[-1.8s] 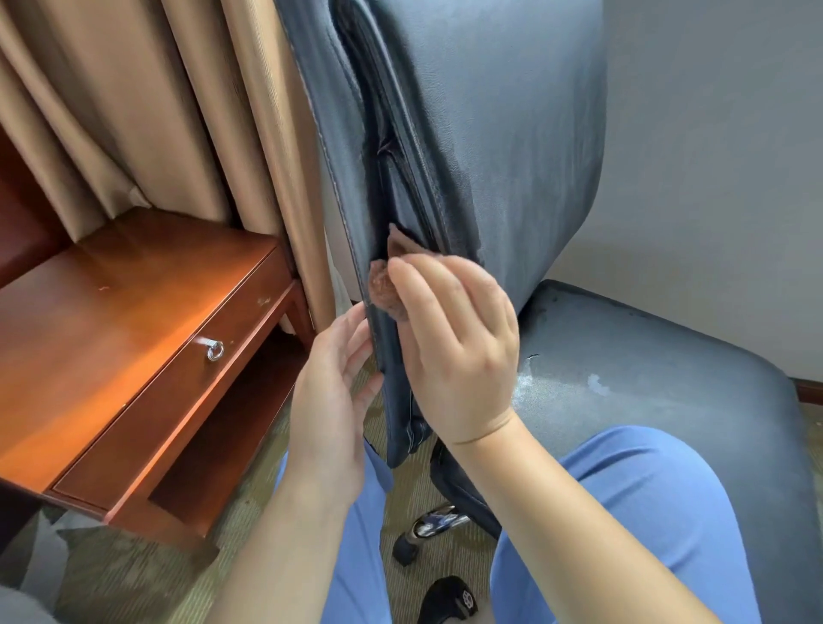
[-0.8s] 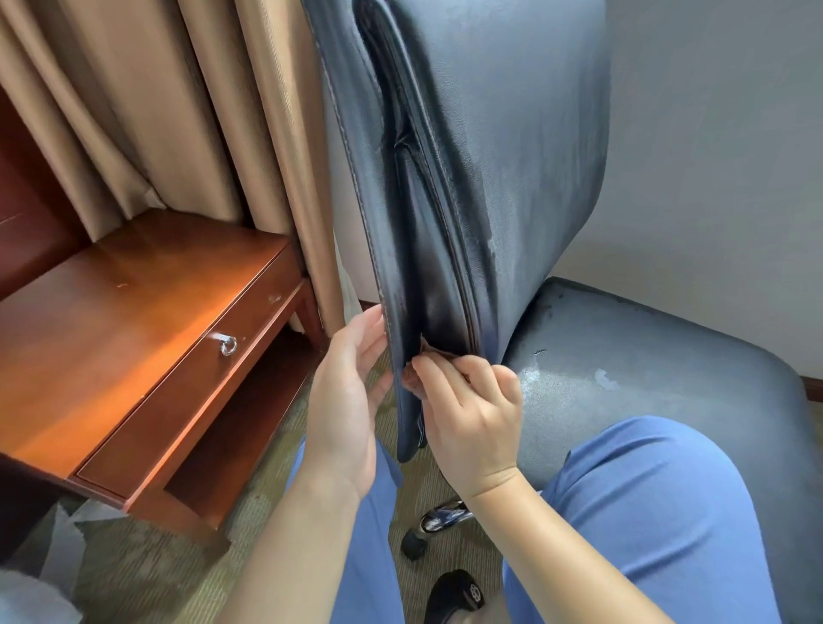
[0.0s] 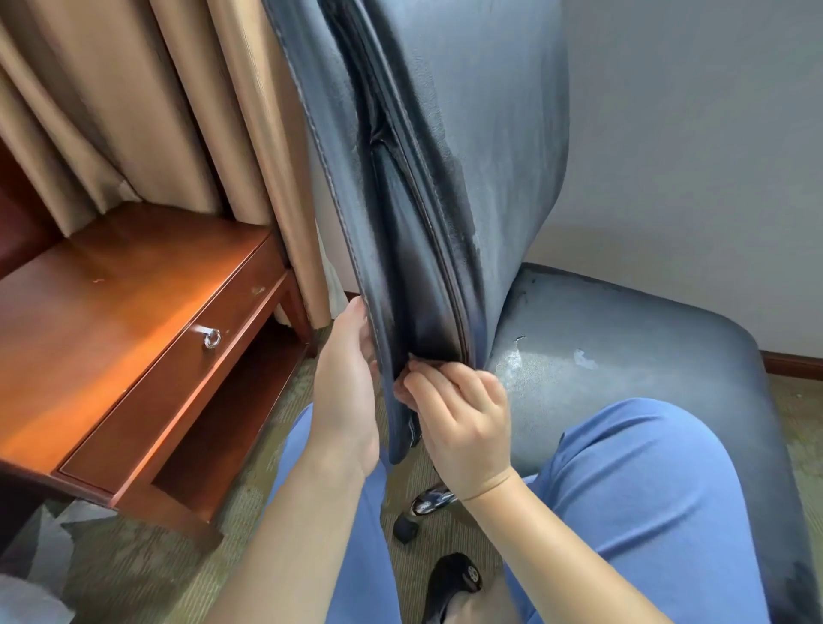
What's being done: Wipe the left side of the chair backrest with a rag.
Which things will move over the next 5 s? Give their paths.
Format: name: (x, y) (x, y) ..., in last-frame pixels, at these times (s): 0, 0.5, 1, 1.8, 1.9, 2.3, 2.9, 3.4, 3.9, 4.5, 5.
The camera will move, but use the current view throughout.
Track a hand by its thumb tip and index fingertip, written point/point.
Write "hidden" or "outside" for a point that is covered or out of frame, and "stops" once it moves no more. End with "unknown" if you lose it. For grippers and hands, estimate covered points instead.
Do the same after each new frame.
small brown rag: (409, 382) (403, 359) (455, 330) (452, 388) (450, 390) (459, 378) (457, 385) (440, 404) (444, 410) (452, 389) (457, 383)
left hand: (369, 296)/(422, 302) (372, 295)/(414, 297) (385, 302)/(408, 275) (390, 320)/(396, 287) (390, 323)/(396, 292) (392, 326)/(404, 304) (366, 329)/(374, 306) (368, 328)/(378, 304) (376, 329)/(384, 304) (377, 330)/(386, 304) (381, 329)/(403, 307)
right hand: (413, 367)/(413, 375) (416, 341)/(408, 353) (460, 322)/(474, 308) (454, 384)/(463, 366) (450, 386)/(458, 372) (450, 371)/(465, 360) (447, 371)/(460, 366) (435, 399)/(445, 391) (462, 380)/(476, 393) (450, 375)/(466, 366) (445, 372)/(454, 363)

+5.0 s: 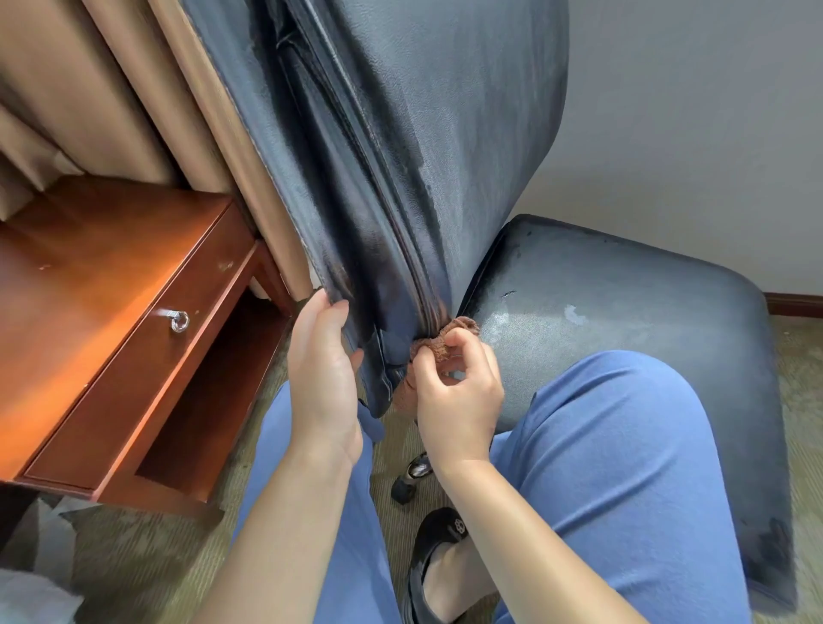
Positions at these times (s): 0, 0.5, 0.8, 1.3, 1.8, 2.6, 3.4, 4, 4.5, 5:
small brown rag: (436, 356) (416, 377) (402, 385) (387, 395) (413, 369) (429, 355) (378, 402) (420, 395) (386, 345) (392, 379)
left hand: (344, 305)/(368, 278) (342, 306)/(349, 278) (342, 307)/(347, 279) (338, 309)/(347, 280) (337, 307)/(352, 283) (336, 299)/(353, 273) (321, 311)/(348, 293) (340, 311)/(370, 309) (335, 310)/(369, 303) (333, 302)/(363, 303)
right hand: (422, 345)/(432, 335) (422, 355)/(427, 349) (409, 365)/(418, 364) (404, 368)/(418, 357) (429, 341)/(443, 333) (422, 344)/(432, 333) (400, 372)/(408, 368) (435, 379)/(436, 369) (386, 364)/(388, 325) (404, 423)/(397, 374)

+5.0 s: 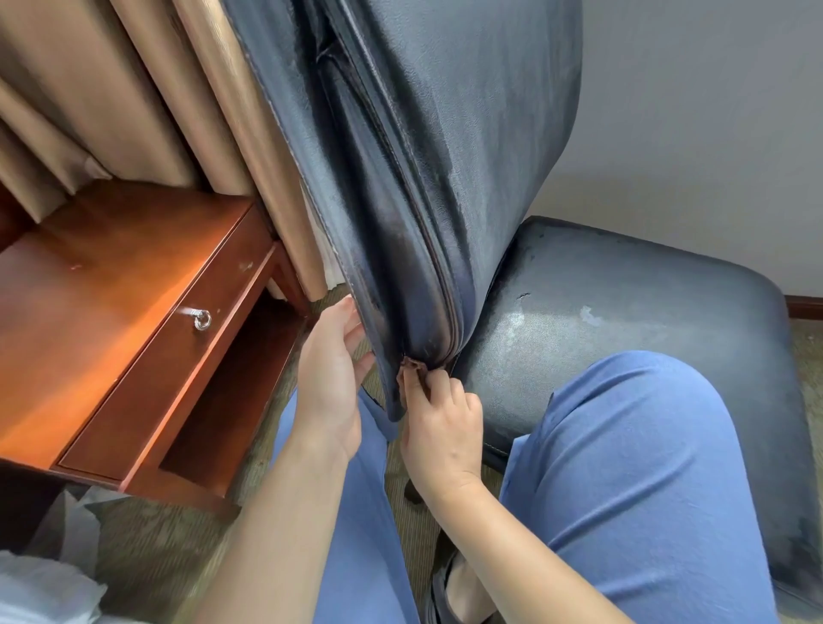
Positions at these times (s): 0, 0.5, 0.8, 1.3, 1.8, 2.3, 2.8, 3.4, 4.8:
small brown rag: (410, 377) (405, 367) (406, 371) (399, 336) (404, 364) (412, 387) (395, 334) (388, 336) (398, 358)
left hand: (357, 299)/(386, 299) (358, 300)/(386, 300) (360, 298)/(385, 295) (363, 304)/(391, 296) (362, 304)/(365, 286) (361, 309)/(382, 291) (362, 308)/(392, 300) (359, 307)/(393, 306) (360, 311)/(368, 301)
right hand: (421, 420)/(415, 372) (417, 403)/(412, 351) (416, 426)/(410, 376) (406, 375)/(403, 326) (415, 390)/(409, 352) (424, 423)/(415, 391) (410, 349)/(403, 319) (402, 354)/(400, 317) (410, 394)/(402, 350)

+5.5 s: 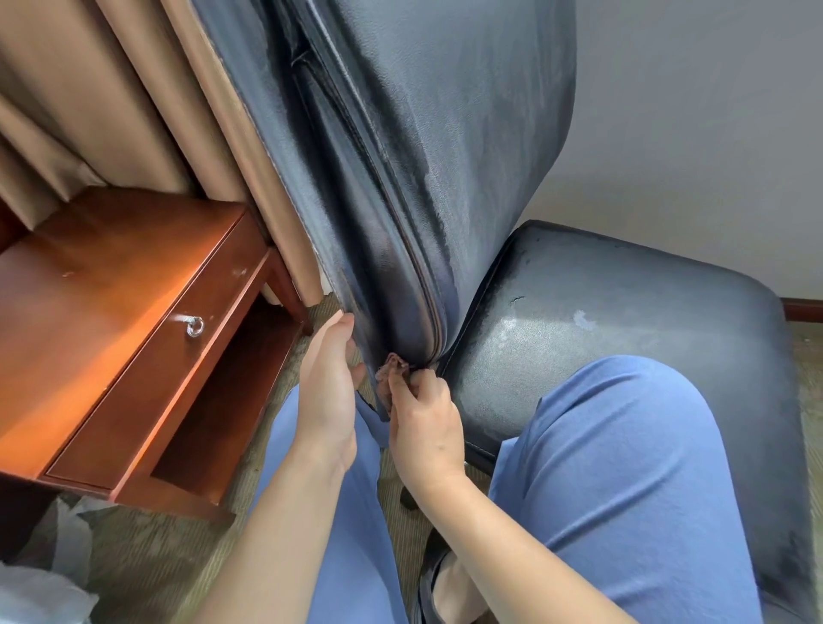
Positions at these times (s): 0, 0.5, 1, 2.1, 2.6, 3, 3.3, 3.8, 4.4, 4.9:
small brown rag: (390, 374) (384, 360) (400, 397) (385, 403) (389, 413) (387, 425) (386, 394) (387, 427) (381, 427) (377, 404)
left hand: (349, 319)/(362, 304) (358, 329)/(372, 312) (359, 332)/(368, 323) (353, 313)/(374, 310) stops
right hand: (408, 422)/(396, 378) (395, 400)/(390, 351) (411, 419)/(401, 412) (399, 384)/(391, 373) (403, 385)/(398, 377) (405, 400)/(388, 389) (395, 392)/(387, 381) (397, 396)/(387, 397) (394, 392)/(384, 389) (403, 375)/(397, 369)

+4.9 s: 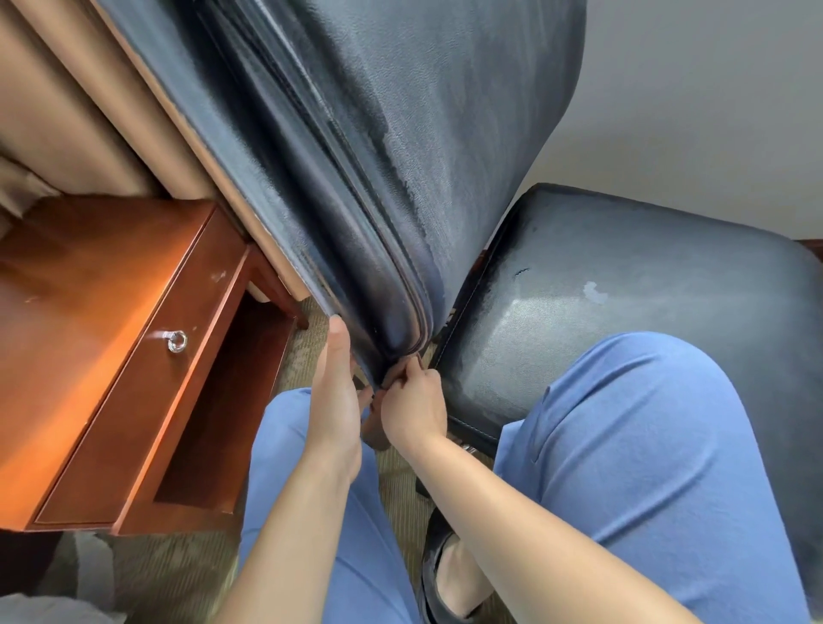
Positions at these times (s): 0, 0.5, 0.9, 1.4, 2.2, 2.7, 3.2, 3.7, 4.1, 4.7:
small brown rag: (378, 412) (378, 428) (381, 433) (380, 441) (379, 440) (380, 428) (375, 396) (386, 364) (358, 310) (175, 14)
left hand: (336, 320)/(363, 312) (337, 322)/(356, 311) (336, 322)/(361, 313) (337, 320)/(361, 313) (339, 321)/(359, 312) (337, 321)/(358, 312) (338, 324)/(370, 317) (369, 394)/(338, 341) (337, 306)/(299, 294) (121, 12)/outside
right hand: (403, 377)/(396, 371) (397, 394)/(387, 387) (395, 398)/(385, 388) (388, 414)/(388, 394) (397, 405)/(394, 385) (395, 401)/(391, 383) (406, 376)/(382, 357) (419, 360)/(413, 340) (399, 298)/(416, 285) outside

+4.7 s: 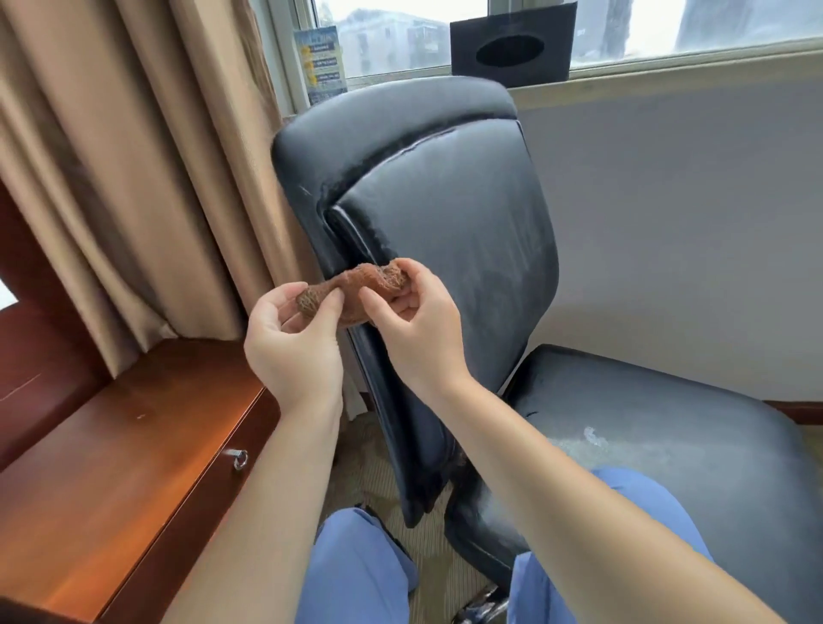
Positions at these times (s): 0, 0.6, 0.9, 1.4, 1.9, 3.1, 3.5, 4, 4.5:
small brown rag: (354, 291) (346, 279) (366, 348) (325, 214) (314, 189) (367, 269) (384, 317) (408, 368) (411, 367)
left hand: (333, 290)/(305, 284) (328, 272)/(314, 263) (354, 348)/(343, 336) (303, 200)/(286, 198) (295, 170)/(279, 166) (350, 270)/(331, 260) (369, 317)/(351, 305) (396, 365)/(387, 355) (395, 363)/(385, 355)
right hand: (361, 287)/(383, 260) (365, 280)/(371, 256) (390, 344)/(387, 326) (348, 200)/(348, 181) (338, 174)/(337, 160) (391, 259)/(389, 241) (406, 301)/(402, 287) (433, 360)/(431, 345) (433, 362)/(434, 345)

